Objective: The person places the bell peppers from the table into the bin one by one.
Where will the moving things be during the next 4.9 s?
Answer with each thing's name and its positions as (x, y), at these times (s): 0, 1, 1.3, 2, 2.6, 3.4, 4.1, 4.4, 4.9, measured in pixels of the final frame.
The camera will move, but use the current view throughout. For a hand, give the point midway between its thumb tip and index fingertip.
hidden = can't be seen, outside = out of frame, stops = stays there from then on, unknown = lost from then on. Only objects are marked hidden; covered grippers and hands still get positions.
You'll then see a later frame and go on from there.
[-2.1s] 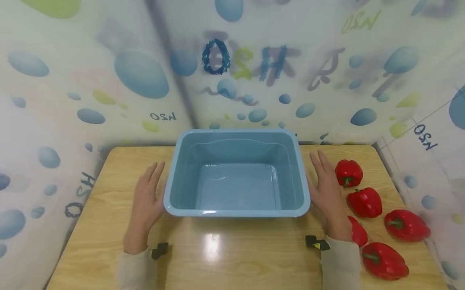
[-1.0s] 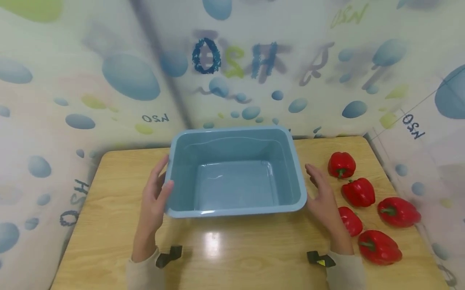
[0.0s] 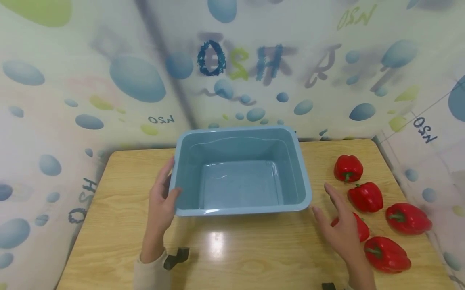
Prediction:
left hand: (171, 173) (174, 168) (174, 167) (175, 166) (182, 170) (187, 172) stops
right hand: (314, 195) (366, 221) (379, 229) (388, 249) (385, 251) (386, 251) (382, 245) (381, 243) (380, 240)

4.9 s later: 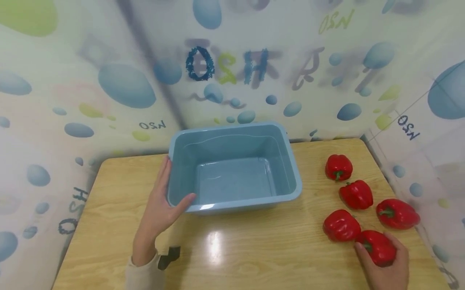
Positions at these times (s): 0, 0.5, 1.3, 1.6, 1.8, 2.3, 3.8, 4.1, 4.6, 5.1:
red bell pepper: (376, 247) (377, 246) (380, 242) (376, 237) (373, 234) (367, 225) (333, 202) (329, 199) (319, 194) (317, 191)
right hand: (372, 236) (372, 235) (379, 229) (374, 223) (371, 219) (361, 212) (328, 194) (323, 191) (313, 188) (310, 184)

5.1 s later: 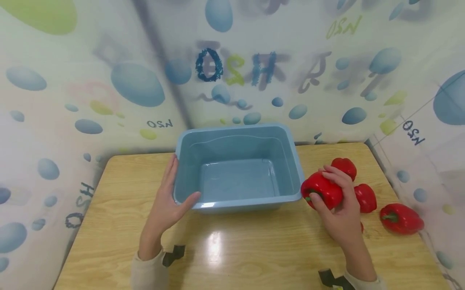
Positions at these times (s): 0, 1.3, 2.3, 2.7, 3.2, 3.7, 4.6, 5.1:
red bell pepper: (323, 191) (312, 184) (306, 182) (305, 182) (301, 182) (299, 181) (211, 180) (211, 180)
right hand: (314, 186) (302, 185) (296, 183) (294, 183) (292, 181) (289, 180) (295, 184) (302, 188)

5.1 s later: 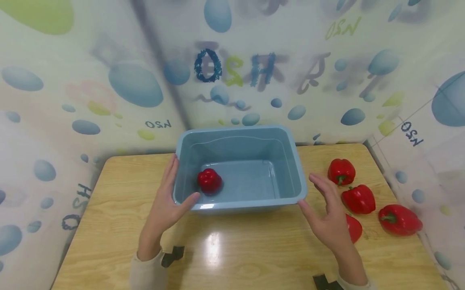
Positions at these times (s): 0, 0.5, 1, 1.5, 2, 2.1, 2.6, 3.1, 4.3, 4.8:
right hand: (301, 190) (307, 195) (314, 201) (318, 204) (324, 208) (325, 208) (327, 211) (331, 214) (350, 227) (351, 231)

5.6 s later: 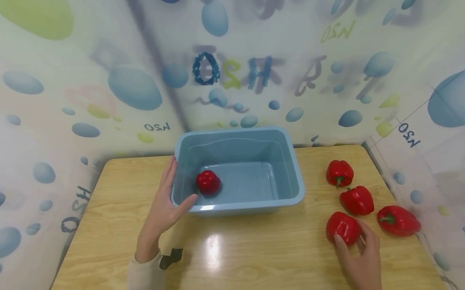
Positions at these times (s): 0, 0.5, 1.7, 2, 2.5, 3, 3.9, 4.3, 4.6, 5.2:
red bell pepper: (343, 229) (343, 230) (340, 225) (337, 223) (337, 219) (336, 214) (332, 205) (325, 199) (323, 196) (319, 192)
right hand: (345, 226) (343, 220) (333, 215) (330, 214) (329, 209) (328, 205) (324, 197) (316, 192) (315, 188) (312, 186)

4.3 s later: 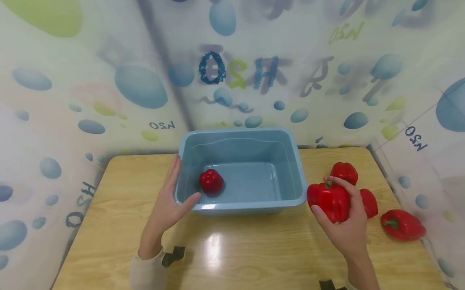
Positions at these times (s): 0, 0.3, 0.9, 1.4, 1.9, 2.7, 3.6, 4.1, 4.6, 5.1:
red bell pepper: (329, 201) (327, 199) (324, 194) (320, 191) (317, 189) (308, 185) (299, 182) (249, 168) stops
right hand: (320, 194) (319, 190) (316, 188) (313, 185) (309, 184) (301, 184) (300, 184) (306, 185) (311, 189) (316, 196)

